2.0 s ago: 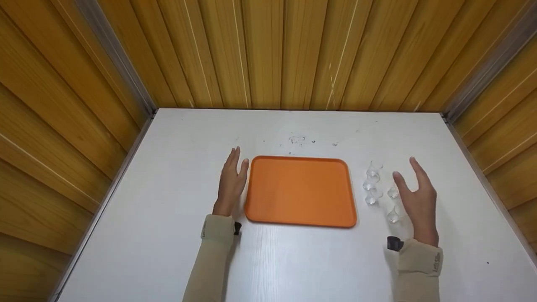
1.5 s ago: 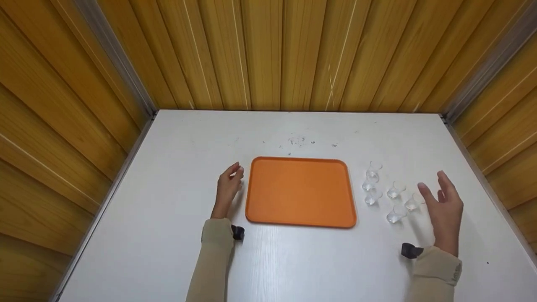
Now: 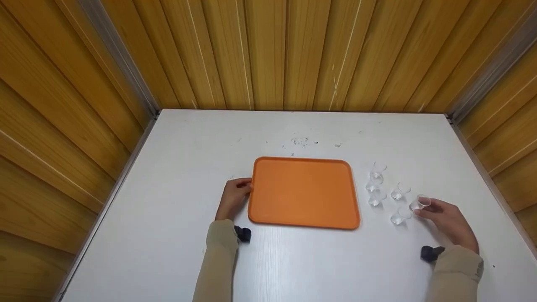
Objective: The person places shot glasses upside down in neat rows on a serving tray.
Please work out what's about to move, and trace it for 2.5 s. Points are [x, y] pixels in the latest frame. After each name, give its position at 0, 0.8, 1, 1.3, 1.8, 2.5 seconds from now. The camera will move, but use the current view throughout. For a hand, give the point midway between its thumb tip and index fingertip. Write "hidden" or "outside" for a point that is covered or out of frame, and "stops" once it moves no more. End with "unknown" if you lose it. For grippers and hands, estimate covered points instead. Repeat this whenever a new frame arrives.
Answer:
clear shot glass: [420, 205] [422, 200] [425, 197] [428, 188] [422, 171] [377, 156]
right hand: [422, 208] [422, 206] [425, 203] [429, 194] [423, 179] [381, 162]

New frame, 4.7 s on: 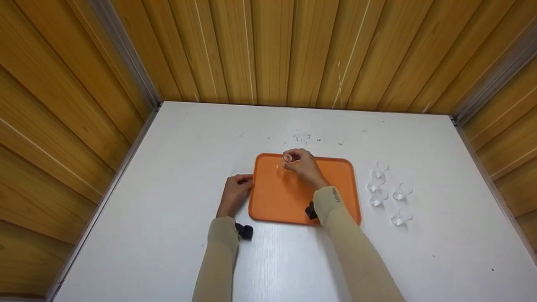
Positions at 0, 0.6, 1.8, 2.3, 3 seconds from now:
clear shot glass: [284, 163] [276, 166] stops
right hand: [288, 163] [280, 166] [280, 165] [289, 162] [320, 152]

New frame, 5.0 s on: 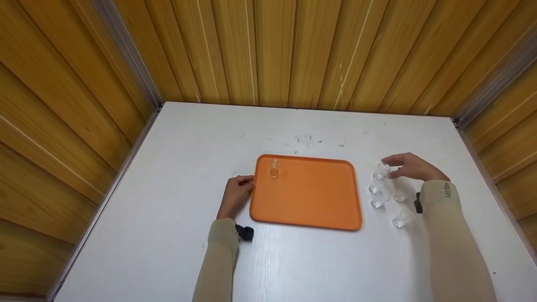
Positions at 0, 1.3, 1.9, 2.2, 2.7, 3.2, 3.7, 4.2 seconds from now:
clear shot glass: [381, 172] [383, 165] [379, 157] [374, 154] [359, 153] [337, 158] [321, 160] [313, 158]
right hand: [388, 172] [387, 167] [382, 160] [378, 157] [361, 153] [339, 159] [320, 162] [312, 162]

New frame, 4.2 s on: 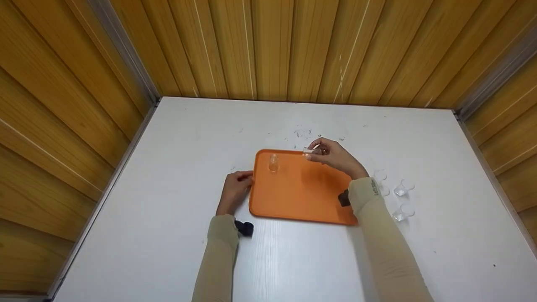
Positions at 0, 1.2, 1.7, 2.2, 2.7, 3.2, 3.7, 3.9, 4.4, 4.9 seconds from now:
clear shot glass: [313, 153] [302, 161] [298, 163] stops
right hand: [312, 157] [303, 162] [301, 166] [299, 166] [298, 167] [299, 166] [300, 163] [305, 160] [323, 151] [349, 147]

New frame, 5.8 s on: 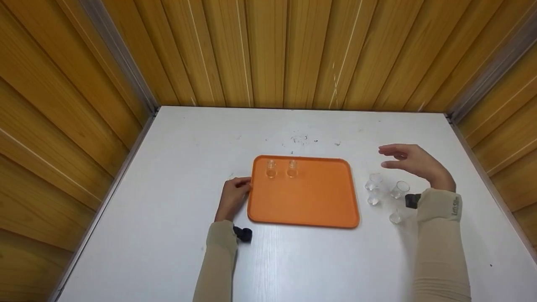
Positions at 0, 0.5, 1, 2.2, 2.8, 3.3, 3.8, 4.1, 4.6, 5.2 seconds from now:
clear shot glass: [399, 190] [399, 190] [399, 190] [399, 190] [399, 190] [402, 185] [402, 168] [396, 163] [382, 159] [359, 155]
right hand: [385, 160] [400, 171] [405, 182] [405, 194] [401, 196] [405, 191] [402, 175] [396, 171] [382, 167] [361, 164]

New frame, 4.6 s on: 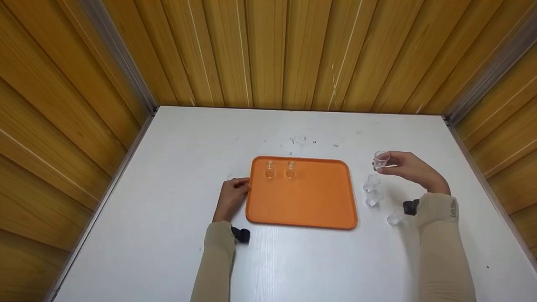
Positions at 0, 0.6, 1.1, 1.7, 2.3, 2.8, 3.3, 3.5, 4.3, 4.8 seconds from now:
clear shot glass: [380, 160] [358, 156] [338, 158] [328, 161] [326, 161] [322, 162] [320, 163] [320, 163] [317, 166] [315, 169]
right hand: [381, 168] [360, 165] [342, 165] [333, 167] [330, 167] [326, 166] [325, 166] [323, 166] [322, 167] [319, 169]

